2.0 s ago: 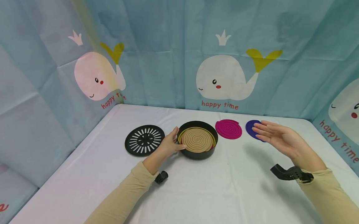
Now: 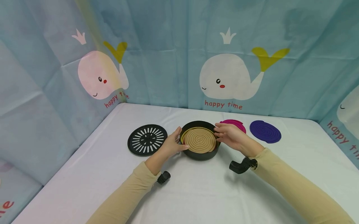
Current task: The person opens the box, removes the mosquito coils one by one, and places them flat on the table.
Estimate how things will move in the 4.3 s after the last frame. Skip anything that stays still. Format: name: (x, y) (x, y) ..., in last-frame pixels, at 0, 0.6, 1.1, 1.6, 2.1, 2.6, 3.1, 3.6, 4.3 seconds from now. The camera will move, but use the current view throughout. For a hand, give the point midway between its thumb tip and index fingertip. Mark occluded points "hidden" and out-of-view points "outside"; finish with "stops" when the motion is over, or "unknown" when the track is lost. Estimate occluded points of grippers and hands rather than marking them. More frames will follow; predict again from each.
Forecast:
tan mosquito coil: (200, 140) (199, 141) (198, 141) (197, 139) (196, 138) (196, 137) (199, 137) (212, 134) (235, 127)
right hand: (213, 127) (211, 128) (211, 128) (209, 126) (199, 134) (199, 136) (204, 135) (218, 132) (243, 127)

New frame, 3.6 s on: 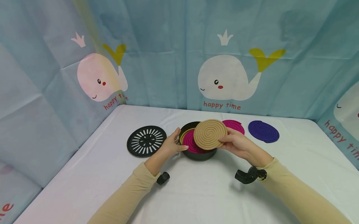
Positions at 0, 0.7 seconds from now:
tan mosquito coil: (210, 134) (233, 127)
right hand: (216, 133) (241, 127)

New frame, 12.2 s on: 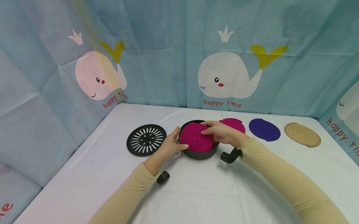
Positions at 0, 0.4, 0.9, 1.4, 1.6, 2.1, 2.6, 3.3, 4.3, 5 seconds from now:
magenta mosquito coil: (197, 138) (200, 134) (219, 130) (236, 135) (240, 138) (244, 148) (240, 157) stops
right hand: (197, 130) (204, 125) (224, 123) (241, 127) (245, 130) (247, 140) (242, 150) (251, 143) (240, 129) (213, 122)

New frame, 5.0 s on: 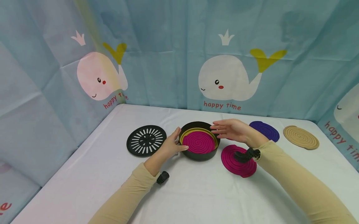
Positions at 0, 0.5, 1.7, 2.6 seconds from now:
right hand: (213, 123) (204, 124) (201, 125) (201, 129)

